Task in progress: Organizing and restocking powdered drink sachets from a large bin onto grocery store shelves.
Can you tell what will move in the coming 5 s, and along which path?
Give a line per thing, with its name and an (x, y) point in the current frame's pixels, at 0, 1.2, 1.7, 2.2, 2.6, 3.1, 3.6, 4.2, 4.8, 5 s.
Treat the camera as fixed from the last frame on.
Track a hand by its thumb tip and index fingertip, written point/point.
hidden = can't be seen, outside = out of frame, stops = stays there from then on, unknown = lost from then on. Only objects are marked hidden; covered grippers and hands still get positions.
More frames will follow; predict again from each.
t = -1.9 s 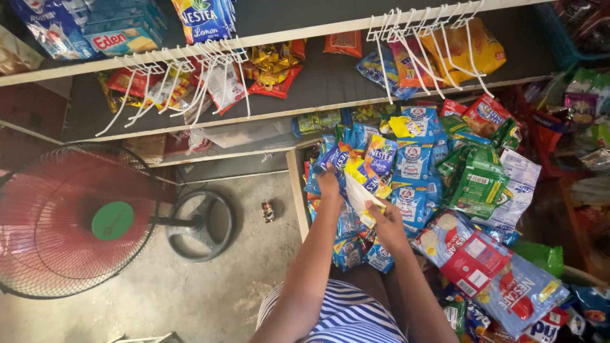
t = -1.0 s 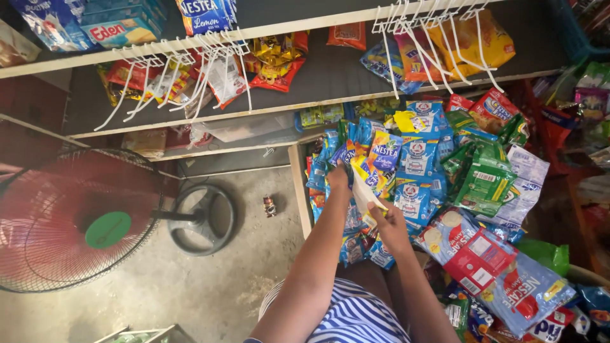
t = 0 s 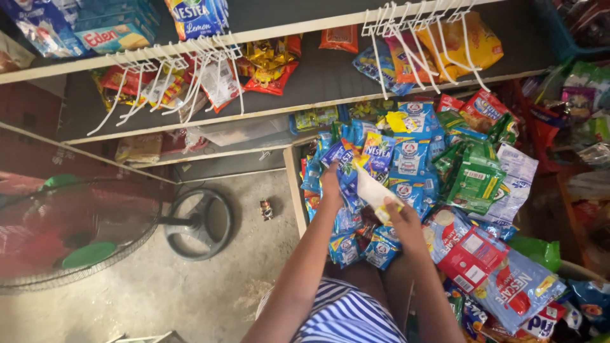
blue Nestea lemon sachet strip: (343, 170) (346, 168) (352, 172) (347, 172) (350, 167) (349, 169) (348, 172) (356, 166) stops
white and yellow packaging header strip: (376, 194) (384, 183) (383, 186) (373, 182) (368, 182) (373, 183) (373, 189) (385, 181) (391, 176) (390, 177)
left hand: (337, 159)/(344, 160) (354, 167)/(348, 161) (369, 179)/(351, 165) (363, 177)/(342, 169) (364, 175)/(347, 164) (356, 172)/(354, 167) (353, 175)/(345, 165) (373, 177)/(365, 160) (371, 171)/(360, 157) (367, 170)/(358, 159)
right hand: (387, 201)/(383, 202) (389, 181)/(394, 183) (378, 188)/(379, 175) (377, 190)/(379, 182) (370, 186)/(373, 184) (371, 184)/(372, 190) (380, 187)/(381, 189) (377, 184)/(393, 174) (388, 174)/(393, 177) (389, 175)/(398, 183)

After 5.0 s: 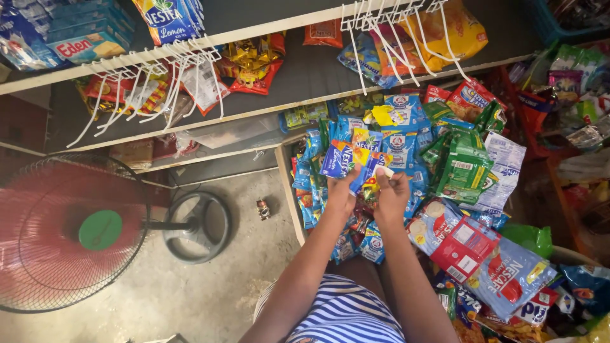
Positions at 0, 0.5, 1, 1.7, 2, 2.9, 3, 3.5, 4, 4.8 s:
blue Nestea lemon sachet strip: (349, 163) (350, 171) (351, 156) (364, 149) (371, 150) (371, 181) (370, 181) (357, 187) (355, 180) (351, 185)
white and yellow packaging header strip: (382, 173) (379, 180) (388, 160) (396, 163) (401, 160) (397, 163) (395, 164) (391, 168) (382, 162) (382, 158)
left hand: (359, 167)/(349, 156) (356, 172)/(356, 163) (360, 165)/(357, 149) (372, 161)/(368, 148) (305, 151)/(311, 135) (388, 153)/(378, 144) (387, 152)/(377, 145) (379, 149)/(374, 148) (366, 144)/(365, 144) (359, 145)/(355, 145)
right hand: (381, 171)/(390, 178) (381, 175)/(382, 173) (383, 157)/(392, 166) (394, 158)/(400, 164) (401, 157)/(407, 163) (393, 158)/(401, 165) (392, 159)/(399, 163) (397, 159)/(406, 164) (389, 154)/(383, 153) (369, 167)/(372, 162)

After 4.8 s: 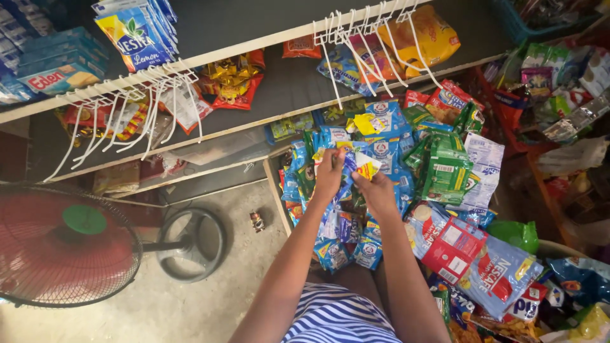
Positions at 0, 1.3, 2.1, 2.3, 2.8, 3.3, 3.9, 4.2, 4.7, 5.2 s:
blue Nestea lemon sachet strip: (338, 193) (339, 198) (333, 207) (326, 212) (321, 226) (328, 230) (327, 229) (327, 229) (327, 229) (328, 209)
white and yellow packaging header strip: (366, 166) (373, 158) (365, 164) (358, 163) (339, 170) (331, 168) (351, 175) (344, 174) (349, 174) hidden
left hand: (343, 154)/(339, 154) (355, 162)/(346, 151) (344, 173)/(346, 149) (338, 179)/(340, 170) (336, 209)/(330, 202) (332, 206)/(330, 195) (354, 189)/(349, 168) (347, 178)/(342, 169) (342, 178)/(328, 157) (332, 158)/(325, 154)
right hand: (354, 175)/(356, 170) (369, 160)/(374, 161) (363, 166)/(364, 162) (357, 166)/(357, 161) (348, 170)/(347, 164) (329, 182)/(332, 168) (359, 170)/(357, 166) (341, 179)/(345, 166) (355, 172)/(354, 174) (347, 181)/(367, 155)

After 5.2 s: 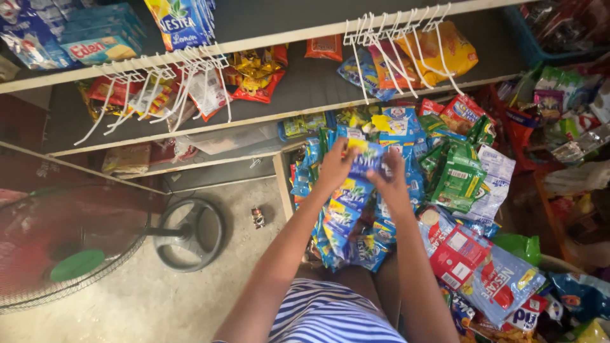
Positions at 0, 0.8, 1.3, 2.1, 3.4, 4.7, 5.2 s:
blue Nestea lemon sachet strip: (351, 195) (343, 189) (296, 195) (299, 224) (328, 205) (316, 176) (331, 187)
left hand: (357, 148)/(350, 144) (356, 146)/(345, 105) (320, 150)/(321, 108) (331, 176)/(335, 139) (337, 173)/(327, 156) (294, 150)/(310, 144) (316, 171)/(338, 173)
right hand: (370, 171)/(391, 149) (353, 176)/(357, 172) (330, 168)/(340, 140) (346, 164)/(347, 160) (369, 173)/(358, 161) (339, 213)/(340, 195) (347, 179)/(347, 165)

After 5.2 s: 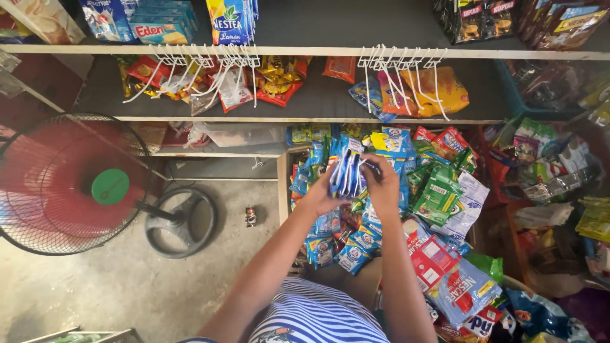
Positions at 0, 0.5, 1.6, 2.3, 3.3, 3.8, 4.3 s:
blue Nestea lemon sachet strip: (348, 172) (345, 172) (303, 179) (251, 94) outside outside outside
left hand: (333, 163)/(350, 167) (335, 168)/(336, 155) (314, 201)/(296, 148) (278, 124)/(253, 64) outside (295, 3)/outside (295, 3)/outside
right hand: (361, 169)/(363, 157) (359, 171)/(363, 151) (330, 173)/(327, 170) (277, 116)/(285, 95) outside outside outside

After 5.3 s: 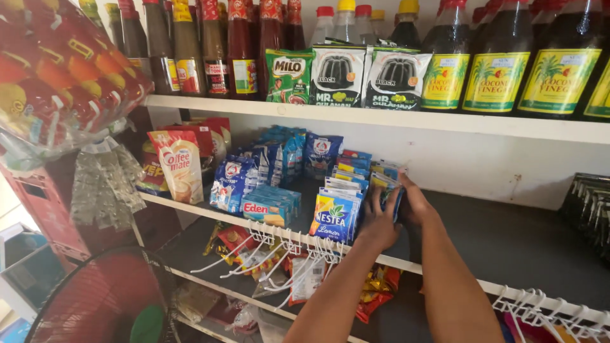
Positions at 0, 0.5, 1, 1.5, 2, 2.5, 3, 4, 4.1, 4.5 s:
blue Nestea lemon sachet strip: (387, 193) (387, 193) (390, 183) (386, 179) (383, 177) (383, 179) (381, 183) hidden hidden hidden
left hand: (401, 227)/(395, 187) (395, 223)/(384, 187) (388, 232)/(385, 198) (392, 220)/(386, 192) (391, 217)/(379, 195) (390, 218)/(379, 196) (391, 222)/(388, 213) outside outside outside
right hand: (401, 171)/(384, 180) (390, 176)/(381, 184) (401, 194)/(407, 183) (393, 193)/(402, 192) (391, 195)/(394, 193) (393, 210)/(391, 195) (397, 233)/(400, 210) outside outside outside

